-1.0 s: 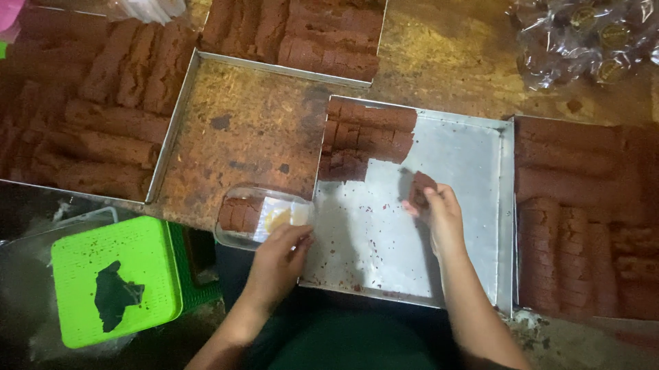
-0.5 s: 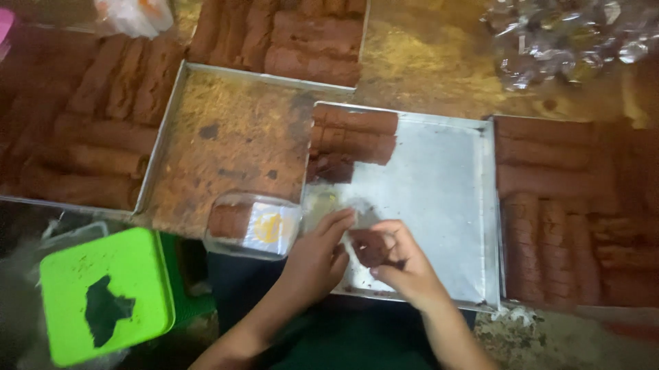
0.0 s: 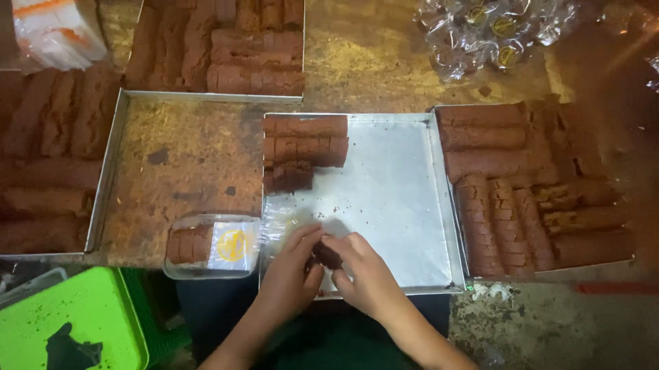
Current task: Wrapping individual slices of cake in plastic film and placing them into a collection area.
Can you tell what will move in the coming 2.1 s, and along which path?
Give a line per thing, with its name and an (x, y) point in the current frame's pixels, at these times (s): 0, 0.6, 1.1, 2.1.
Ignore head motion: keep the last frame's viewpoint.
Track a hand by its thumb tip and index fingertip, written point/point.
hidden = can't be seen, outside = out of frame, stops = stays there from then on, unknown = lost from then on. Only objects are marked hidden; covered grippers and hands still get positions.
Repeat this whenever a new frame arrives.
chocolate cake slice: (327, 253) (320, 264) hidden hidden
clear plastic wrapper with yellow logo: (293, 226) (320, 262) hidden hidden
chocolate cake slice: (307, 176) (307, 176) (303, 174) (335, 227)
clear plastic wrapper with yellow logo: (233, 246) (233, 246) (232, 241) (328, 223)
left hand: (316, 266)/(325, 231) (336, 283)/(353, 267) (246, 263)/(249, 259) (328, 269)/(336, 242)
right hand: (339, 272)/(323, 234) (337, 243)/(328, 222) (322, 192)/(300, 163) (344, 224)/(346, 197)

